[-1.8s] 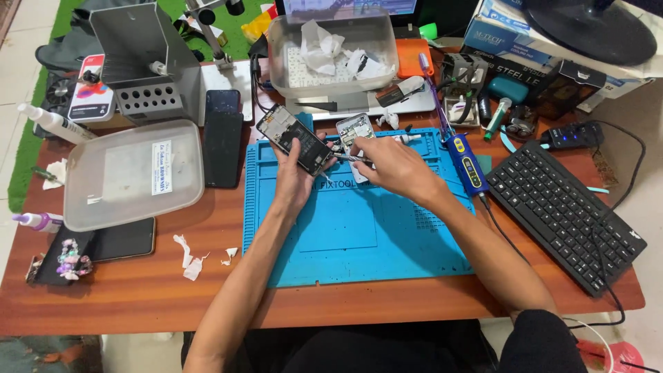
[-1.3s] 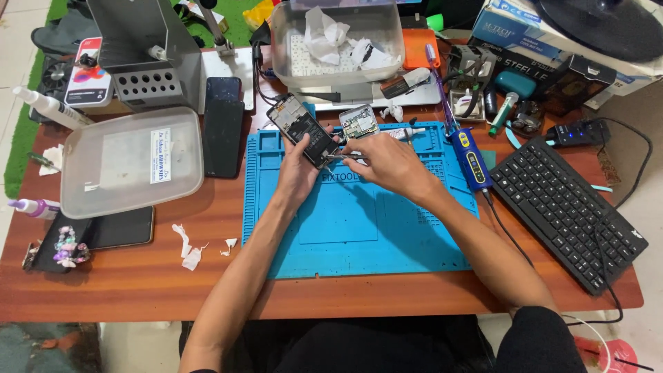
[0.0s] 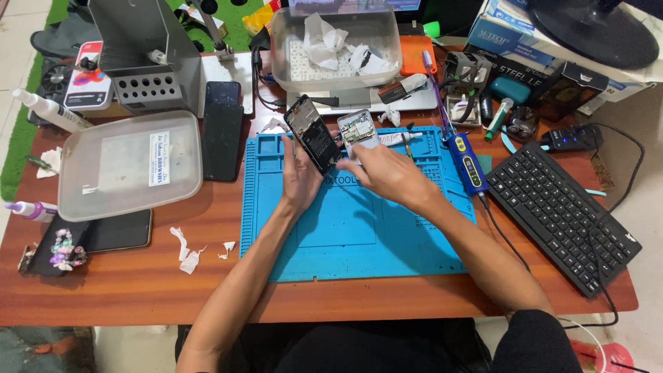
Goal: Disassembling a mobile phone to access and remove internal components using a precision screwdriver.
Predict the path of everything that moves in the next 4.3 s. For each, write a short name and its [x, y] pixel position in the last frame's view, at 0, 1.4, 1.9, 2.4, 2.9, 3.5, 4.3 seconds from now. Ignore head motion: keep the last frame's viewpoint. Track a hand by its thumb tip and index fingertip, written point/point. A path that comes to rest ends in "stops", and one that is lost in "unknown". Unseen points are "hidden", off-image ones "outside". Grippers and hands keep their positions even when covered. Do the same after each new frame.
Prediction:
opened black phone chassis: [313, 134] [314, 145] [324, 153] [322, 153] [324, 153] [309, 138] [310, 139]
silver precision screwdriver: [350, 159] [361, 151] [359, 143] [354, 142] [349, 144] [356, 163] [353, 158]
left hand: [283, 140]/[313, 118] [291, 133]/[312, 124] [336, 152]/[338, 139] [337, 150]/[339, 145] [335, 150]/[323, 118] [318, 147]/[285, 130] [318, 148]/[284, 133]
right hand: [347, 164]/[355, 168] [368, 158]/[358, 148] [373, 148]/[363, 135] [365, 145]/[355, 140] [359, 150]/[351, 148] [358, 165]/[361, 167] [356, 158]/[370, 180]

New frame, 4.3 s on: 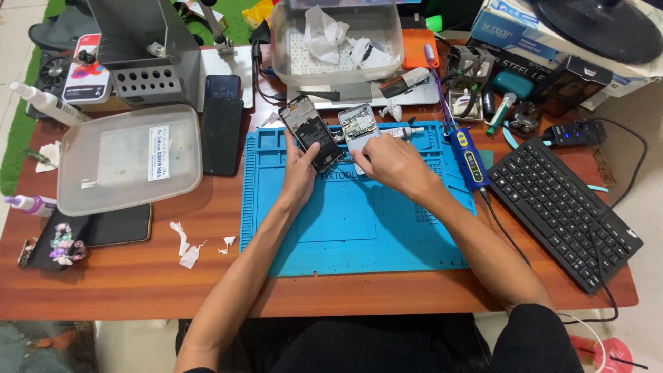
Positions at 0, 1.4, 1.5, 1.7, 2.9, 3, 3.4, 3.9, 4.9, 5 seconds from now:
silver precision screwdriver: [353, 153] [356, 163] [352, 161] [355, 163] [356, 159] [358, 159] [365, 142] [361, 142] [361, 144] [361, 148]
left hand: [318, 143]/[284, 127] [319, 143]/[284, 128] [320, 143]/[285, 127] [319, 144]/[285, 128] [312, 136]/[275, 120] [311, 135]/[276, 120] [318, 138]/[296, 103] [334, 144]/[337, 139] [320, 139]/[279, 106] [318, 139]/[272, 108]
right hand: [357, 153]/[370, 176] [352, 169]/[358, 155] [354, 157]/[372, 173] [354, 167]/[363, 162] [358, 160]/[355, 156] [360, 163]/[355, 155] [374, 149]/[362, 135] [370, 147]/[358, 131] [363, 151]/[357, 141] [364, 154]/[359, 145]

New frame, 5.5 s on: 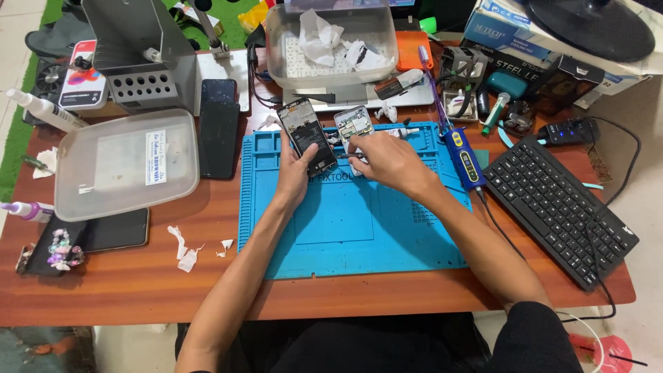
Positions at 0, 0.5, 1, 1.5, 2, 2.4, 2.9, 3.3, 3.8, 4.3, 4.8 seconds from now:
left hand: [316, 144]/[281, 125] [316, 144]/[281, 124] [315, 147]/[283, 125] [316, 147]/[287, 124] [278, 129]/[288, 122] [274, 121]/[290, 113] [300, 128]/[286, 120] [304, 140]/[290, 117] [320, 149]/[322, 144] [330, 151]/[329, 148] [329, 148]/[335, 145]
right hand: [355, 159]/[351, 153] [357, 158]/[351, 149] [352, 147]/[369, 170] [353, 151]/[370, 171] [354, 167]/[357, 144] [355, 161]/[361, 168] [367, 155]/[364, 151] [365, 155]/[359, 151] [365, 149]/[358, 143] [363, 149]/[358, 148] [361, 147]/[359, 151]

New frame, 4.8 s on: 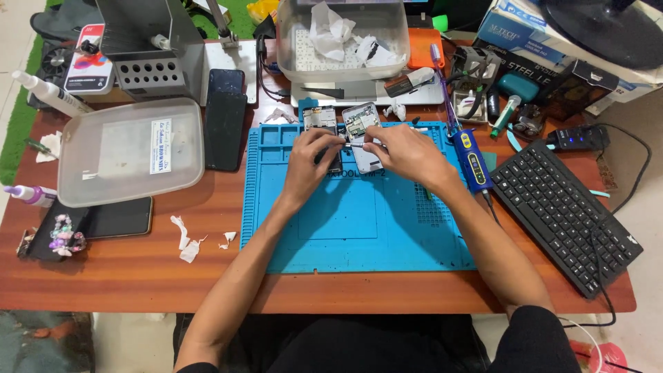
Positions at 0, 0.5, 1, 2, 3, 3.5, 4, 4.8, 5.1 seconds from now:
silver precision screwdriver: [362, 144] [359, 138] [348, 124] [344, 136] [344, 139] [337, 153] [337, 142] [343, 140] [343, 139]
left hand: [338, 144]/[344, 140] [339, 144]/[344, 140] [291, 118]/[307, 125] [273, 114]/[294, 122] [281, 113]/[300, 123] [284, 115]/[301, 124] [285, 115]/[302, 125] [285, 116]/[302, 126] [309, 123]/[317, 129]
right hand: [370, 144]/[368, 148] [355, 146]/[354, 134] [345, 131]/[336, 120] [345, 143]/[348, 127] [339, 149]/[351, 139] [337, 154]/[337, 152] [341, 147]/[339, 140] [340, 148]/[348, 139] [339, 150]/[345, 138]

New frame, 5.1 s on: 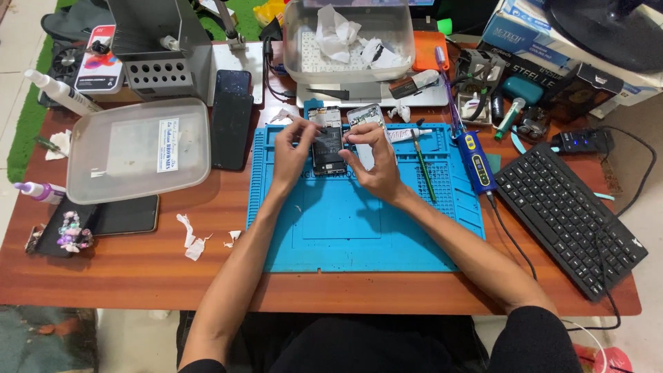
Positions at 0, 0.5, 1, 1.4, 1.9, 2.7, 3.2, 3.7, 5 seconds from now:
silver precision screwdriver: [348, 139] [347, 135] [362, 128] [366, 129] [355, 129] [338, 150] [338, 152] [336, 159] [328, 158]
left hand: [314, 123]/[322, 130] [331, 148]/[338, 148] [340, 158]/[342, 151] [341, 151]/[341, 149] [309, 116]/[319, 122] [282, 113]/[303, 123] [284, 116]/[305, 126] [295, 121]/[309, 131] [304, 121]/[311, 128]
right hand: [343, 150]/[349, 138] [350, 138]/[351, 123] [375, 119]/[383, 107] [379, 116]/[391, 105] [362, 129]/[369, 120] [338, 155]/[341, 150] [338, 157]/[342, 151] [336, 159]/[344, 158] [327, 163]/[329, 161]

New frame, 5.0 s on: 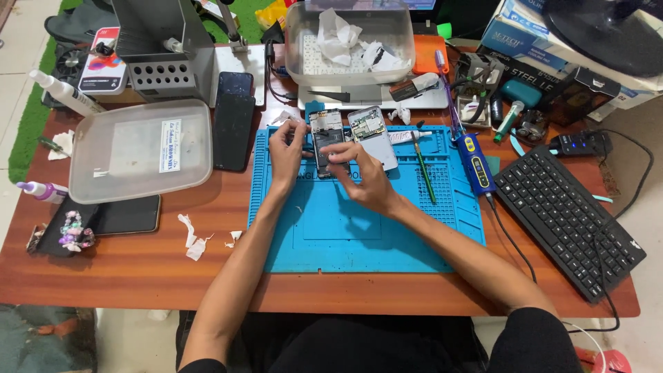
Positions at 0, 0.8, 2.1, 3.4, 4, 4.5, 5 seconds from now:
silver precision screwdriver: [328, 159] [327, 154] [373, 122] [348, 135] [324, 143] stops
left hand: [305, 122]/[312, 130] [313, 128]/[315, 126] [337, 143]/[339, 138] [285, 117]/[297, 122] [281, 130]/[291, 130] [289, 131]/[299, 132] [291, 131]/[300, 132]
right hand: [328, 164]/[330, 162] [331, 160]/[329, 156] [388, 104]/[403, 101] [349, 140]/[354, 126] [326, 149]/[330, 136] [322, 149]/[326, 139] [317, 147]/[320, 141]

